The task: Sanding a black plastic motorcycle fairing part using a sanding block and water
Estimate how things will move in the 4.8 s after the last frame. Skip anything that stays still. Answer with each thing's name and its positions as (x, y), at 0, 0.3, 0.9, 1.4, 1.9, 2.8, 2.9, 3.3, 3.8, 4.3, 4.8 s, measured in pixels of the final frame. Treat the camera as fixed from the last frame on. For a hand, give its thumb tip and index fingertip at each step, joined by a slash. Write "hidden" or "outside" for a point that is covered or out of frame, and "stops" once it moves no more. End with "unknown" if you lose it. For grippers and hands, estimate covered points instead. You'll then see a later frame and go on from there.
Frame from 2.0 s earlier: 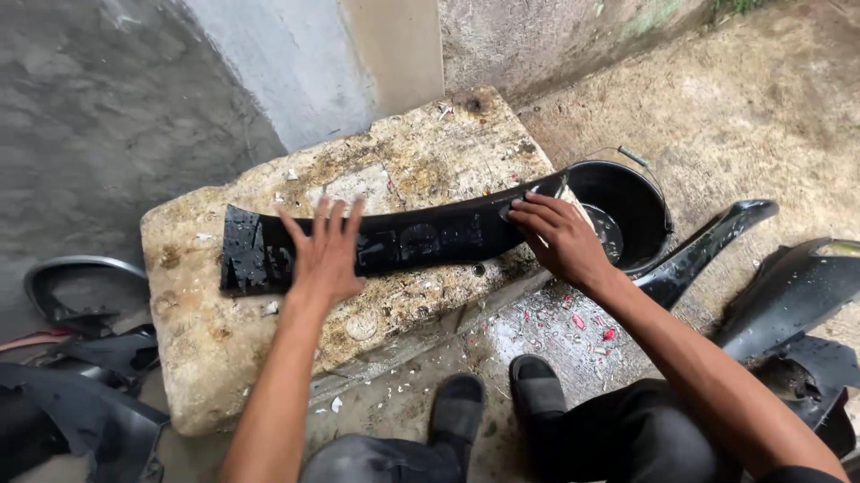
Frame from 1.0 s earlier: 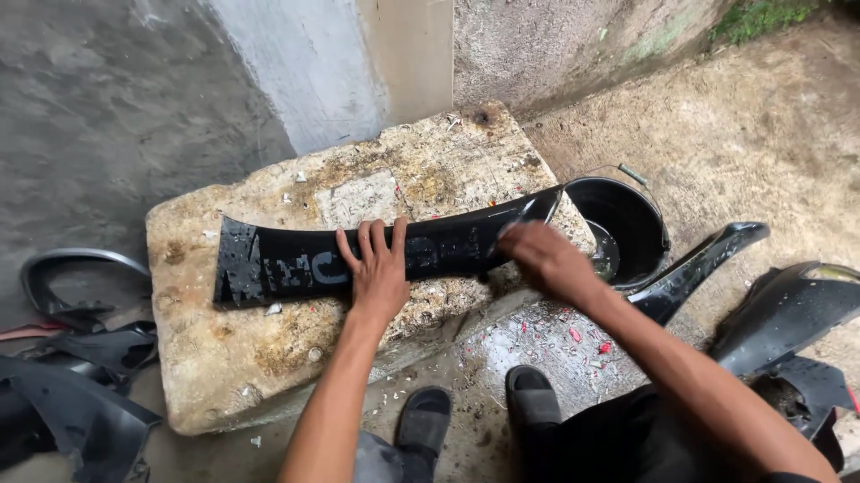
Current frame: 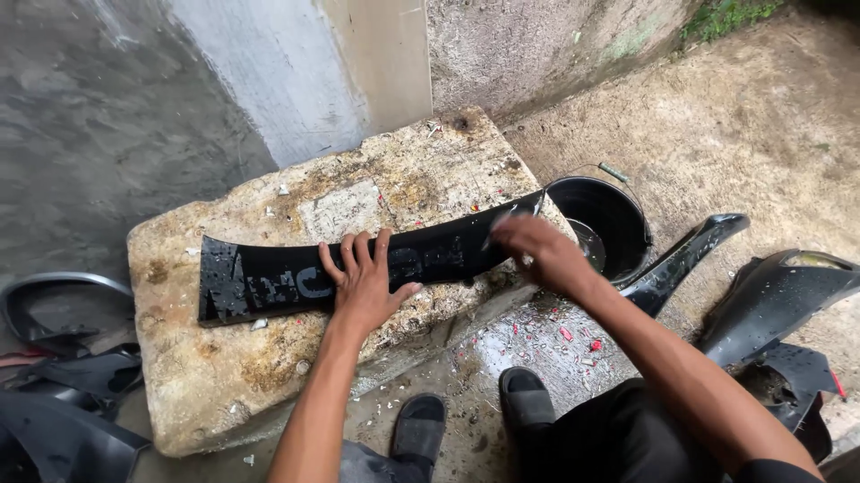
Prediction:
small grey sanding pad: (500, 223) (480, 255) (492, 231) (492, 222) (507, 200) (483, 232) (515, 200) (487, 228) (500, 214) (494, 216) (503, 209)
right hand: (511, 242)/(498, 236) (489, 282)/(476, 274) (496, 250)/(484, 242) (507, 242)/(486, 226) (513, 218)/(501, 204) (498, 250)/(480, 232) (521, 218)/(511, 204) (495, 246)/(481, 231) (512, 225)/(499, 211) (507, 232)/(494, 215) (513, 221)/(503, 208)

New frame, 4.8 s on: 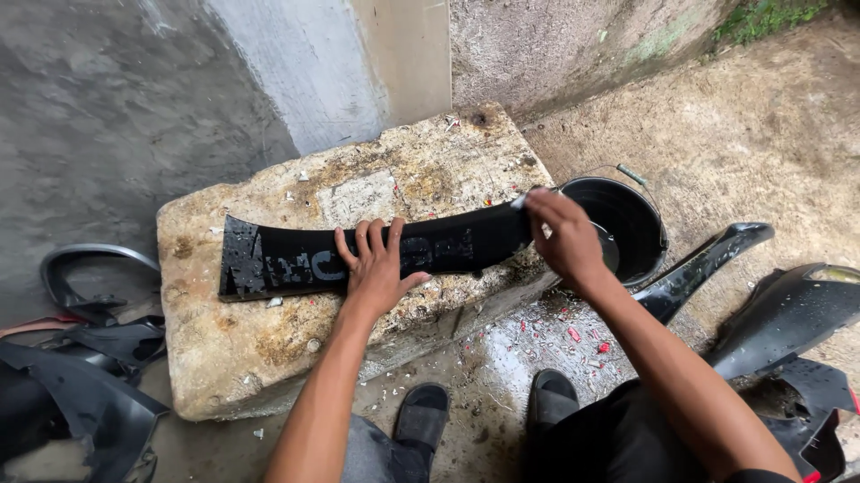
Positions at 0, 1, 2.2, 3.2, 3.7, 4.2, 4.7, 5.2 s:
small grey sanding pad: (523, 201) (530, 197) (498, 230) (500, 231) (502, 227) (501, 229) (497, 230) (497, 235)
right hand: (533, 214)/(524, 201) (539, 209)/(531, 197) (501, 253)/(485, 241) (497, 256)/(485, 247) (504, 251)/(489, 240) (505, 253)/(490, 243) (508, 251)/(493, 238) (503, 259)/(487, 250)

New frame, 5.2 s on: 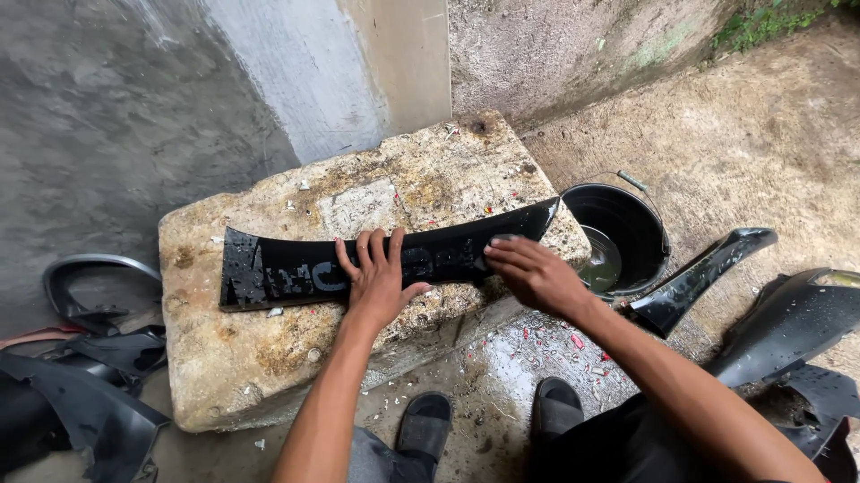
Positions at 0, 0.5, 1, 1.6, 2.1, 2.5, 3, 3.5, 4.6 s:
small grey sanding pad: (499, 246) (499, 245) (495, 250) (494, 249) (491, 253) (510, 225) (517, 214) stops
right hand: (504, 269)/(488, 260) (506, 267)/(487, 259) (510, 268)/(488, 265) (510, 270)/(491, 262) (500, 278)/(486, 269) (520, 249)/(507, 236) (524, 233)/(512, 220) stops

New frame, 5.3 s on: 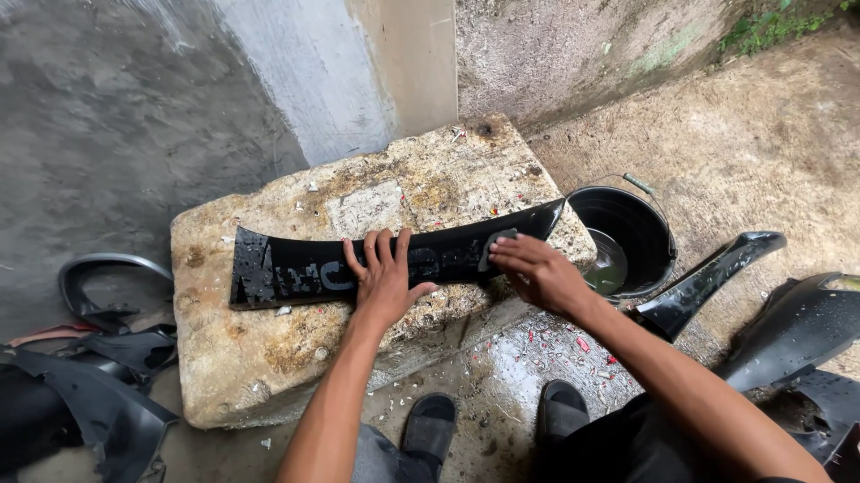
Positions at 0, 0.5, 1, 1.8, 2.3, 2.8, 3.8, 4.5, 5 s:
small grey sanding pad: (497, 247) (502, 245) (502, 247) (544, 204) (541, 205) (542, 203) (537, 206) (519, 215) (513, 221)
right hand: (510, 270)/(493, 259) (510, 270)/(496, 258) (508, 273)/(494, 262) (551, 219)/(543, 208) (546, 220)/(538, 208) (547, 215)/(538, 204) (546, 223)/(534, 205) (525, 244)/(511, 221) (520, 247)/(510, 228)

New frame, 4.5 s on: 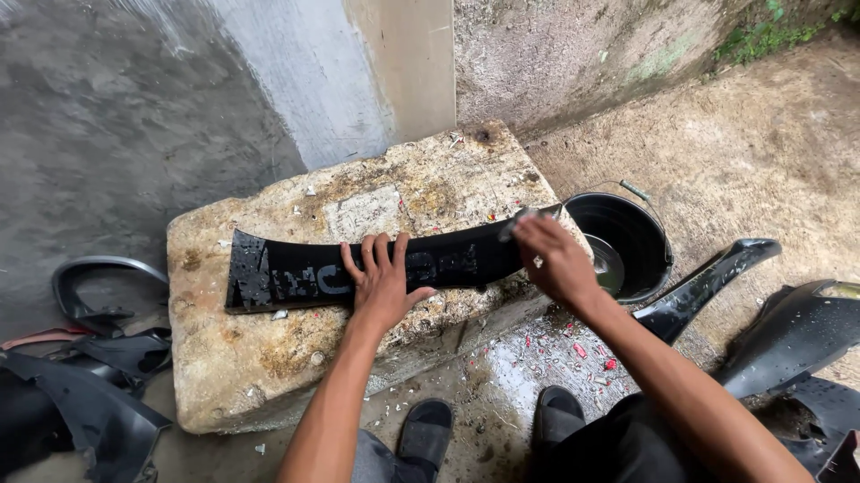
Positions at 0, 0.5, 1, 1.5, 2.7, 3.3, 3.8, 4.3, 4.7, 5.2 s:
small grey sanding pad: (519, 221) (513, 227) (517, 224) (523, 225) (502, 255) (532, 231) (537, 224) (538, 225) (515, 250) (520, 239)
right hand: (524, 250)/(510, 227) (520, 253)/(510, 234) (519, 242)/(510, 226) (525, 244)/(518, 232) (518, 274)/(500, 261) (554, 244)/(536, 235) (545, 239)/(535, 228) (546, 239)/(537, 227) (526, 269)/(514, 260) (533, 260)/(521, 251)

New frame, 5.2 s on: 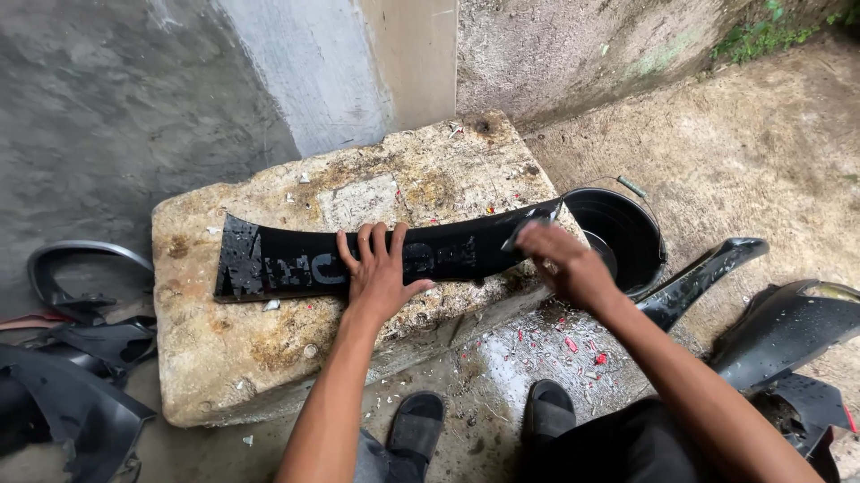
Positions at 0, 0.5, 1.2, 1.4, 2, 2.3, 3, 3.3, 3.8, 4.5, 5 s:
small grey sanding pad: (519, 233) (525, 228) (524, 226) (501, 254) (537, 210) (499, 256) (531, 219) (501, 255) (500, 261) (538, 221) (545, 215)
right hand: (531, 255)/(519, 245) (531, 246)/(522, 238) (530, 240)/(520, 230) (510, 277)/(498, 266) (541, 232)/(533, 223) (508, 278)/(494, 270) (536, 241)/(524, 227) (517, 279)/(504, 273) (520, 280)/(509, 273) (548, 239)/(535, 223) (552, 229)/(541, 216)

